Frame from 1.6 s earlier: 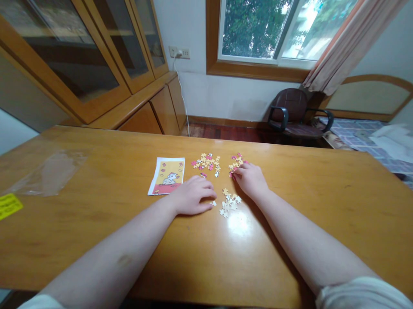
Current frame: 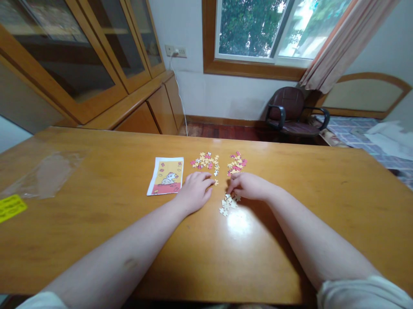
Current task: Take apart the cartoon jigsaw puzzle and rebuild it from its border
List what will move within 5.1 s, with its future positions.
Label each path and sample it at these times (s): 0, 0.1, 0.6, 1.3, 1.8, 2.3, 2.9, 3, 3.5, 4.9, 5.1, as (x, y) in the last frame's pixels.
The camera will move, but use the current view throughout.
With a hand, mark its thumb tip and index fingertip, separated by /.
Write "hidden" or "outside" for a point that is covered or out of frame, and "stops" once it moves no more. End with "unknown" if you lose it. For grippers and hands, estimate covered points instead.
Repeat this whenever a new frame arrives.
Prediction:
left hand: (210, 188)/(216, 185) (212, 190)/(217, 189) (215, 197)/(224, 197) (209, 188)/(216, 188) (211, 193)/(217, 197) (217, 206)/(226, 209) (216, 200)/(218, 197) (215, 197)/(216, 196) (205, 185)/(210, 186) (222, 210)/(233, 204) (224, 217)/(231, 210)
right hand: (236, 191)/(227, 196) (236, 189)/(226, 194) (232, 188)/(224, 192) (233, 182)/(229, 184) (227, 200)/(222, 202) (226, 188)/(223, 189) (229, 181)/(229, 183) (223, 198)/(222, 197) (221, 203)/(219, 205) (235, 184)/(232, 185) (237, 179)/(234, 182)

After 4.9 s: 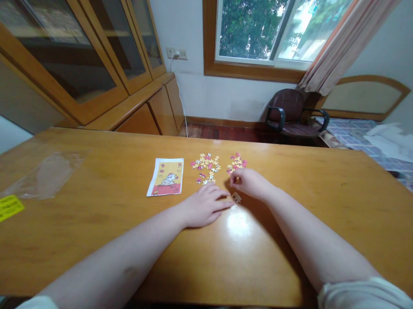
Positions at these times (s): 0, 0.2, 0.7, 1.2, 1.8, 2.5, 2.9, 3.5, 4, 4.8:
pile of yellow, pink and white puzzle pieces: (206, 164) (206, 164) (206, 164) (206, 164) (206, 164) (210, 164) (212, 156) (213, 153) (209, 156) (209, 156)
pile of yellow and pink puzzle pieces: (237, 163) (237, 163) (237, 163) (237, 163) (237, 163) (237, 172) (237, 176) (231, 189) (228, 206) (223, 210)
left hand: (221, 211)/(233, 206) (224, 219)/(231, 212) (220, 201)/(221, 202) (216, 199)/(215, 202) (214, 195)/(220, 192) (220, 175)/(215, 156) (226, 164)/(221, 151) (221, 158)/(221, 148) (219, 188)/(218, 173) (203, 191)/(200, 173)
right hand: (234, 185)/(232, 187) (236, 180)/(233, 183) (241, 202)/(238, 199) (242, 193)/(239, 195) (229, 194)/(227, 196) (233, 165)/(239, 150) (228, 169)/(226, 158) (223, 195)/(223, 175) (220, 189)/(223, 170) (229, 190)/(229, 177)

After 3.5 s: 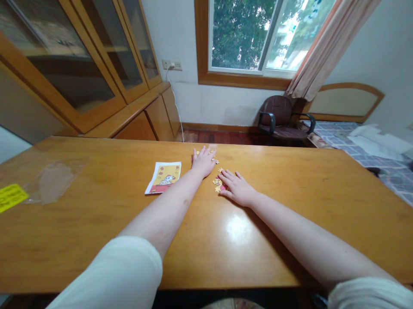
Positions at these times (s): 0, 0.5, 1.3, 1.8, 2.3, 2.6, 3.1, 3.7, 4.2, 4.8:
pile of yellow and pink puzzle pieces: (222, 183) (220, 197) (214, 201) stops
left hand: (216, 160)/(215, 151) (214, 187)/(213, 173) (200, 190)/(196, 174) (189, 185)/(196, 182) (199, 184)/(205, 177) (201, 189)/(208, 186) (201, 192)/(210, 187) (203, 196)/(209, 197) (206, 196)/(213, 192) (213, 198)/(216, 184)
right hand: (218, 193)/(218, 176) (215, 188)/(217, 171) (223, 188)/(223, 177) (226, 184)/(225, 176) (226, 184)/(221, 182) (226, 186)/(221, 186) (234, 181)/(229, 180) (227, 187)/(220, 185) (223, 188)/(218, 183) (224, 188)/(218, 186)

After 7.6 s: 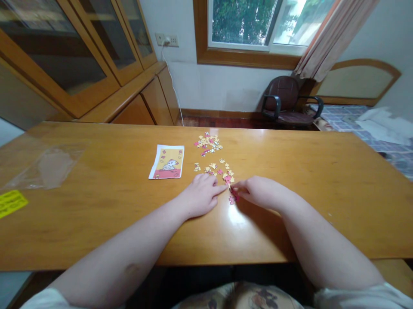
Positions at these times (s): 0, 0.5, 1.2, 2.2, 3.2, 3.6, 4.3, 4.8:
left hand: (215, 195)/(228, 186) (216, 196)/(227, 188) (213, 191)/(221, 184) (219, 193)/(227, 179) (220, 190)/(224, 177) (208, 177)/(210, 178) (208, 179)/(214, 172) (209, 181)/(213, 182)
right hand: (241, 193)/(234, 193) (240, 189)/(234, 190) (235, 191)/(234, 196) (240, 181)/(232, 176) (237, 172)/(232, 168) (226, 182)/(221, 181) (226, 177)/(224, 173) (235, 168)/(233, 169)

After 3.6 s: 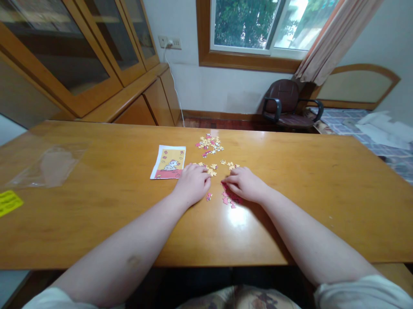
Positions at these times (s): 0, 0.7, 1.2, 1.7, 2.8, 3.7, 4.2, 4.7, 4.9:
left hand: (209, 177)/(211, 179) (208, 180)/(215, 173) (209, 182)/(214, 183) (197, 175)/(202, 179) (211, 177)/(213, 175) (196, 162)/(196, 164) (192, 166)/(192, 169) (193, 169)/(199, 168) (196, 171)/(204, 168)
right hand: (226, 183)/(222, 182) (226, 178)/(224, 174) (236, 170)/(233, 171) (229, 182)/(231, 187) (220, 186)/(216, 181) (221, 184)/(219, 177) (222, 182)/(220, 175) (237, 170)/(234, 170) (241, 169)/(238, 172)

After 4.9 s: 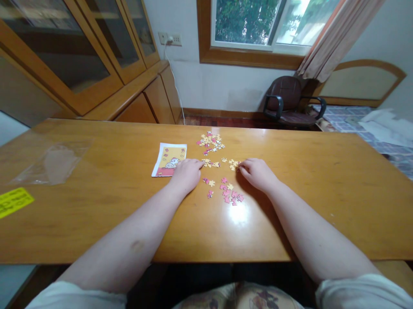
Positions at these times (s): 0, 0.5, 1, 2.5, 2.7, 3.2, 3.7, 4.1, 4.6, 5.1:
pink puzzle piece: (210, 195) (210, 195) (210, 195) (211, 195) (217, 192) (218, 192) (218, 192) (218, 192) (219, 190) (222, 187)
pink puzzle piece with dark markings: (206, 180) (206, 180) (206, 180) (208, 182) (209, 184) (210, 188) (212, 194) (211, 199) stops
left hand: (197, 169)/(205, 166) (204, 173)/(213, 167) (202, 176)/(209, 175) (207, 184)/(206, 182) (208, 185)/(207, 184) (210, 191)/(208, 191) (215, 201)/(210, 198) (234, 227)/(230, 223) (233, 245)/(220, 221) (233, 242)/(220, 222)
right hand: (242, 167)/(239, 170) (242, 169)/(236, 169) (238, 175)/(230, 175) (217, 210)/(209, 200) (220, 203)/(215, 199) (226, 192)/(226, 191) (226, 199)/(225, 198) (226, 190)/(220, 190) (226, 193)/(218, 192) (229, 193)/(226, 193)

